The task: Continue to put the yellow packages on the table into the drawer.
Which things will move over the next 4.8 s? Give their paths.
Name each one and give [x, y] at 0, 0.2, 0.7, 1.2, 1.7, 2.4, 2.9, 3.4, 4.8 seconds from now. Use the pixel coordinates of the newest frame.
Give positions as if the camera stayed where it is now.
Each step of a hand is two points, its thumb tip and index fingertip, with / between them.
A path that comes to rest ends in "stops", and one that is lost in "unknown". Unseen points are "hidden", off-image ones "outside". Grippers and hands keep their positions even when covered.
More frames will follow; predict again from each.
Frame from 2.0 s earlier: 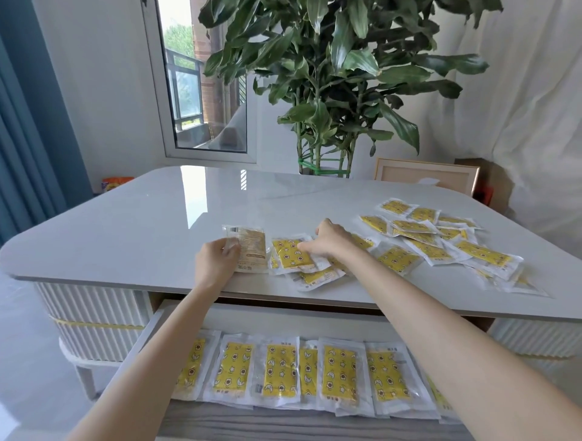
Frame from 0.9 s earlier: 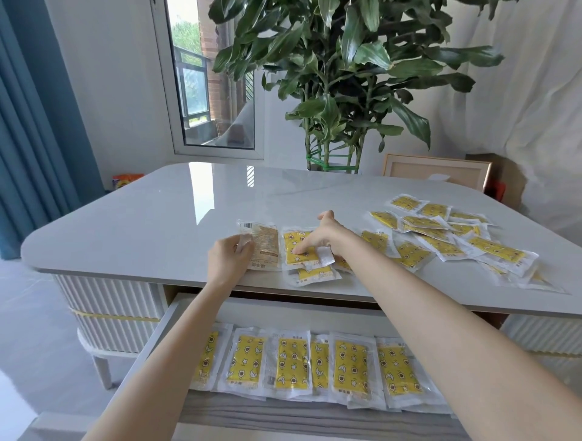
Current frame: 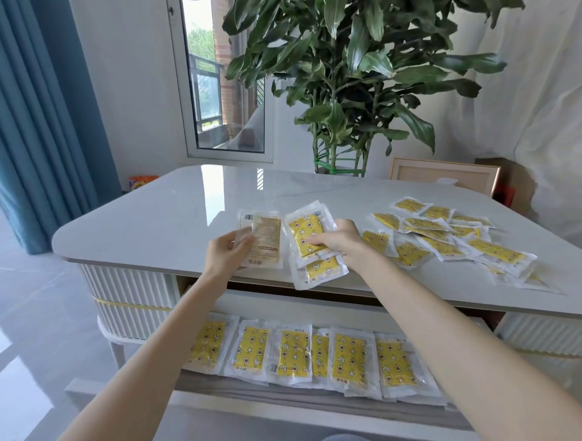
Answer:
yellow package with pale printed back: [262, 239] [253, 248] [219, 333] [227, 334] [232, 348] [251, 359] stops
bunch of three yellow packages: [311, 241] [314, 245] [320, 326] [306, 338] [303, 341] [336, 335] [347, 342] [350, 346] [414, 347]
left hand: [252, 234]/[254, 230] [243, 241]/[244, 236] [210, 321]/[216, 318] [212, 339]/[219, 329] [216, 346]/[208, 323] [316, 355]/[310, 358] [313, 347]/[318, 350] [314, 348]/[314, 342] [325, 338]/[321, 318]
right hand: [299, 242]/[319, 231] [310, 248]/[316, 238] [318, 318]/[318, 327] [303, 338]/[308, 343] [300, 343]/[299, 340] [340, 332]/[336, 333] [362, 335]/[358, 337] [368, 335]/[373, 333] [435, 341]/[436, 343]

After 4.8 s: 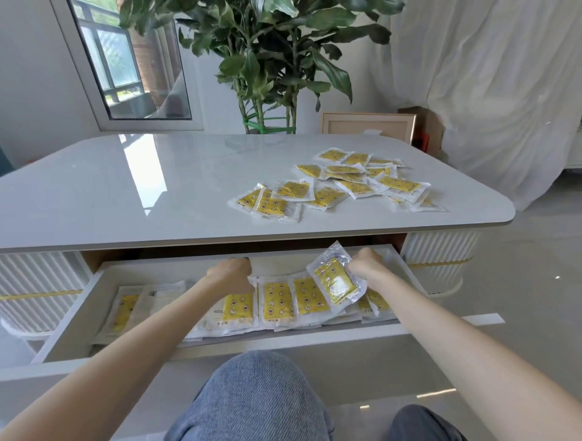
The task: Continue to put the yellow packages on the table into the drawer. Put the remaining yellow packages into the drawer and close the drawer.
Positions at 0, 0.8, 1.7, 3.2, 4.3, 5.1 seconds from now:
bunch of three yellow packages: [335, 278] [351, 291] stops
pair of yellow packages: [265, 204] [265, 204] [265, 204] [265, 201] [250, 199] [187, 251]
pair of yellow packages: [308, 193] [308, 193] [308, 193] [304, 189] [306, 184] [282, 262]
left hand: [253, 286]/[249, 269] [324, 325]/[331, 278] [324, 236]/[324, 220] [264, 210]/[252, 184] [253, 193]/[236, 188] [191, 249]/[195, 259]
right hand: [352, 270]/[353, 271] [367, 310]/[348, 275] [379, 228]/[369, 222] [294, 201]/[316, 181] [299, 185]/[327, 173] [272, 256]/[278, 258]

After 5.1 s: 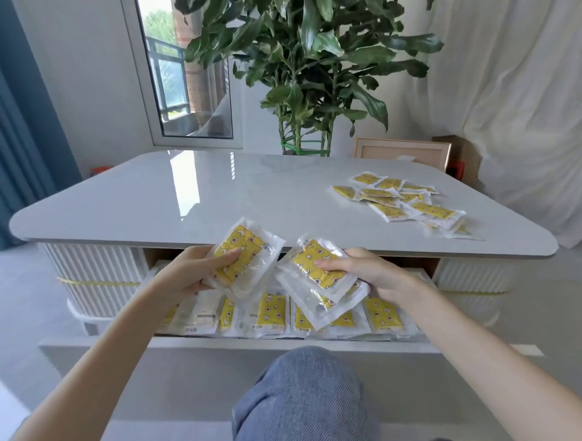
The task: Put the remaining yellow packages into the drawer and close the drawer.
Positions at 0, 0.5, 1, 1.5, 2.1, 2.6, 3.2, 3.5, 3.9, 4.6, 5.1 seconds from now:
pair of yellow packages: [240, 255] [191, 294] [191, 296] [198, 295] [246, 292] [264, 292] [199, 306] [201, 310] [200, 315] stops
pair of yellow packages: [320, 273] [265, 297] [247, 299] [259, 304] [288, 312] [246, 311] stops
left hand: [246, 253]/[243, 263] [192, 289]/[186, 295] [193, 292]/[185, 295] [200, 291]/[194, 294] [246, 291]/[241, 294] [256, 285]/[253, 291] [199, 303]/[186, 296] [207, 302]/[198, 275] [230, 349]/[252, 291] [228, 340]/[251, 289] [251, 294]/[260, 263]
right hand: [313, 266]/[316, 269] [263, 299]/[264, 298] [248, 291]/[258, 288] [274, 295]/[282, 296] [283, 288]/[291, 302] [284, 289]/[288, 289] [282, 290]/[281, 290] [288, 286]/[291, 284] [295, 286]/[293, 278] [284, 336]/[266, 293] [289, 291]/[285, 282]

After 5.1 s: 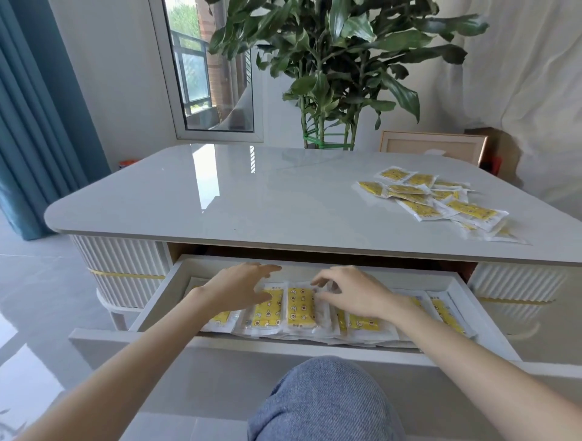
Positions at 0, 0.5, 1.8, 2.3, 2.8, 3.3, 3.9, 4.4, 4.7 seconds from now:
pair of yellow packages: [408, 194] [408, 194] [408, 191] [375, 204] [324, 215] [314, 222] [306, 230] [309, 235] [310, 234]
yellow package: [422, 210] [422, 210] [418, 210] [390, 223] [353, 233] [351, 231] [352, 227] [356, 227] [362, 227]
left hand: [274, 294]/[283, 261] [339, 220]/[346, 208] [385, 199]/[411, 185] [361, 208]/[381, 195] [318, 226]/[327, 209] [320, 217]/[306, 201] [316, 230]/[298, 204] [319, 234]/[298, 206] [316, 234]/[307, 229]
right hand: [314, 292]/[309, 282] [412, 225]/[403, 218] [432, 207]/[427, 202] [405, 218]/[399, 211] [366, 229]/[363, 219] [338, 230]/[367, 215] [343, 231]/[368, 230] [350, 232]/[377, 219] [358, 234]/[369, 224]

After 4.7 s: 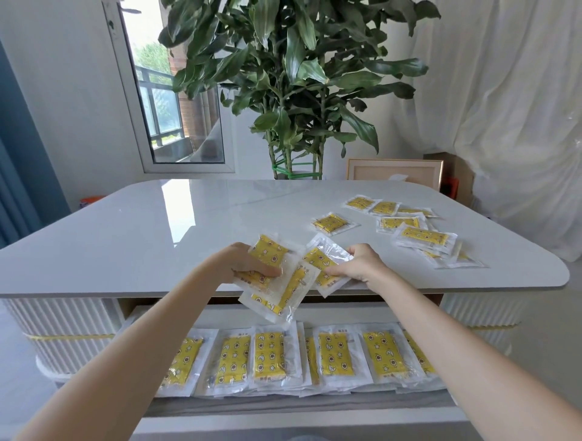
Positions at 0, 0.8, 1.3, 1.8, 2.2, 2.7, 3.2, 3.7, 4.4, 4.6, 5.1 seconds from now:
pair of yellow packages: [274, 275] [283, 322] [315, 349] [316, 355] [324, 349] [333, 338] [316, 349] [319, 356] [315, 353] stops
yellow package: [326, 266] [370, 340] [400, 335] [392, 348] [397, 349] [406, 354] stops
left hand: [279, 277]/[271, 270] [296, 335]/[296, 324] [332, 363]/[315, 334] [327, 356]/[326, 352] [330, 348]/[331, 345] [331, 335]/[333, 338] [320, 353]/[302, 325] [326, 384]/[331, 338] [333, 351]/[335, 332] [341, 328]/[345, 318] [352, 246]/[351, 234]
right hand: [323, 272]/[334, 260] [386, 349]/[377, 342] [426, 347]/[425, 325] [398, 377]/[377, 334] [405, 376]/[379, 332] [370, 345]/[377, 331] [397, 337]/[395, 310] [371, 387]/[352, 333] [370, 347]/[363, 334] [393, 308]/[387, 304] [420, 256]/[423, 240]

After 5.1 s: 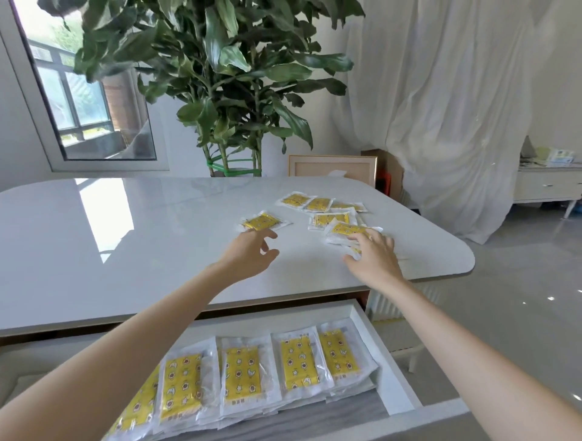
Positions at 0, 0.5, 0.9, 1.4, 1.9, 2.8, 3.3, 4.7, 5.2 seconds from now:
yellow package: [261, 223] [268, 220] [258, 227] [212, 248] [188, 262] [183, 260] [183, 263] [112, 388] [107, 414]
pair of yellow packages: [351, 232] [343, 228] [322, 236] [279, 251] [255, 262] [244, 260] [246, 263] [190, 371] [175, 372]
left hand: [277, 248]/[276, 234] [278, 225]/[273, 212] [265, 227]/[263, 221] [221, 250]/[221, 241] [203, 256]/[199, 256] [227, 270]/[207, 249] [192, 262]/[179, 242] [111, 391]/[102, 393] [148, 354]/[150, 375]
right hand: [346, 254]/[350, 236] [324, 236]/[335, 222] [309, 241]/[313, 228] [261, 263]/[266, 243] [271, 245]/[275, 231] [240, 255]/[268, 247] [241, 263]/[263, 251] [186, 368]/[197, 360] [168, 364]/[191, 356]

